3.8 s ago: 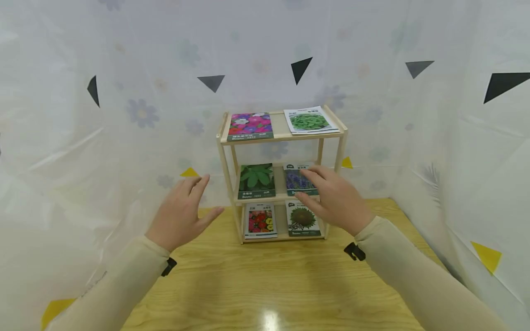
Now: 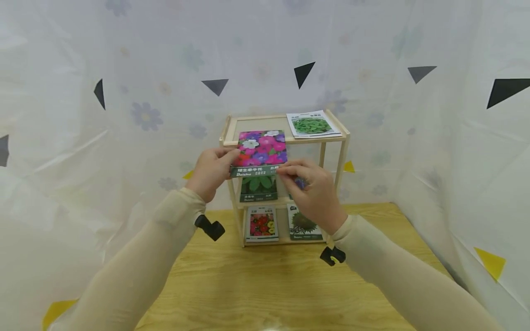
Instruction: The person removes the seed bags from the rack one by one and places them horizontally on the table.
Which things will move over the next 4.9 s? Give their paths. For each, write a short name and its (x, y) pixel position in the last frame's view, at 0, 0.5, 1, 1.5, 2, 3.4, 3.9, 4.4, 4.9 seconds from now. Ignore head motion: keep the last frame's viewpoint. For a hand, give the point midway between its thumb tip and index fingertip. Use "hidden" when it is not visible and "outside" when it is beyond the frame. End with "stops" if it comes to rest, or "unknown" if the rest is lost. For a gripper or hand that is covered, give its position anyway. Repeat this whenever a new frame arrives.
pink and purple flower seed packet: (260, 153) (264, 165) (260, 180) (250, 196) (234, 225) (211, 267) (204, 271) (202, 274) (200, 276)
left hand: (243, 150) (241, 166) (240, 184) (231, 201) (216, 228) (196, 269) (187, 274) (187, 276) (187, 279)
right hand: (280, 173) (287, 187) (285, 189) (273, 204) (254, 230) (223, 282) (215, 287) (213, 291) (212, 298)

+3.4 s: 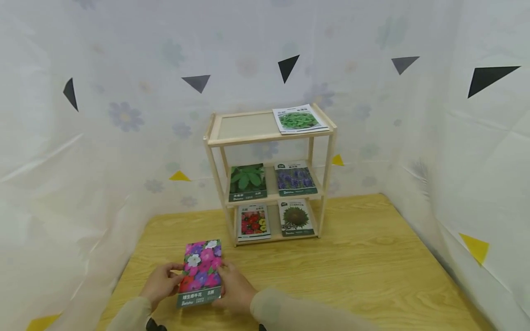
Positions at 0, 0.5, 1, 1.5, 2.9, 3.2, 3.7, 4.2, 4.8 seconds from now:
pink and purple flower seed packet: (201, 271) (194, 275) (193, 278) (191, 280) (190, 283) stops
left hand: (187, 273) (178, 278) (178, 280) (178, 283) (175, 287) (176, 287) (174, 285) (176, 268) (197, 244)
right hand: (215, 284) (208, 290) (206, 294) (205, 301) (203, 302) (203, 303) (205, 300) (226, 272) (278, 229)

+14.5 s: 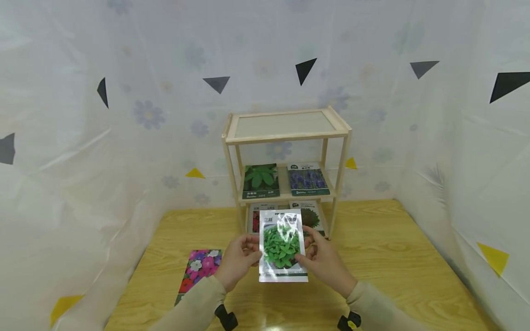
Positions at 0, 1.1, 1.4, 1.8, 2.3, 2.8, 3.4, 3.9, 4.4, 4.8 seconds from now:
white seed packet with green herb picture: (282, 246) (269, 259) (263, 262) (253, 267) (247, 270) (241, 273) stops
left hand: (264, 247) (253, 262) (249, 266) (239, 269) (234, 272) (230, 276) (228, 280) stops
right hand: (300, 241) (285, 259) (279, 263) (269, 268) (262, 272) (254, 280) (252, 283) stops

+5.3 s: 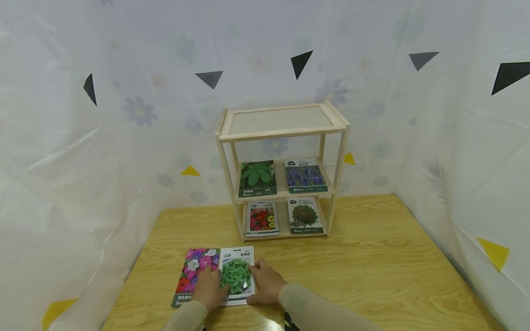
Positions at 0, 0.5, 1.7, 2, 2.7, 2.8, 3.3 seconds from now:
left hand: (227, 281) (227, 280) (233, 264) (236, 249) (248, 211) (250, 208) (257, 191)
right hand: (248, 284) (248, 284) (260, 266) (270, 249) (277, 210) (276, 206) (273, 189)

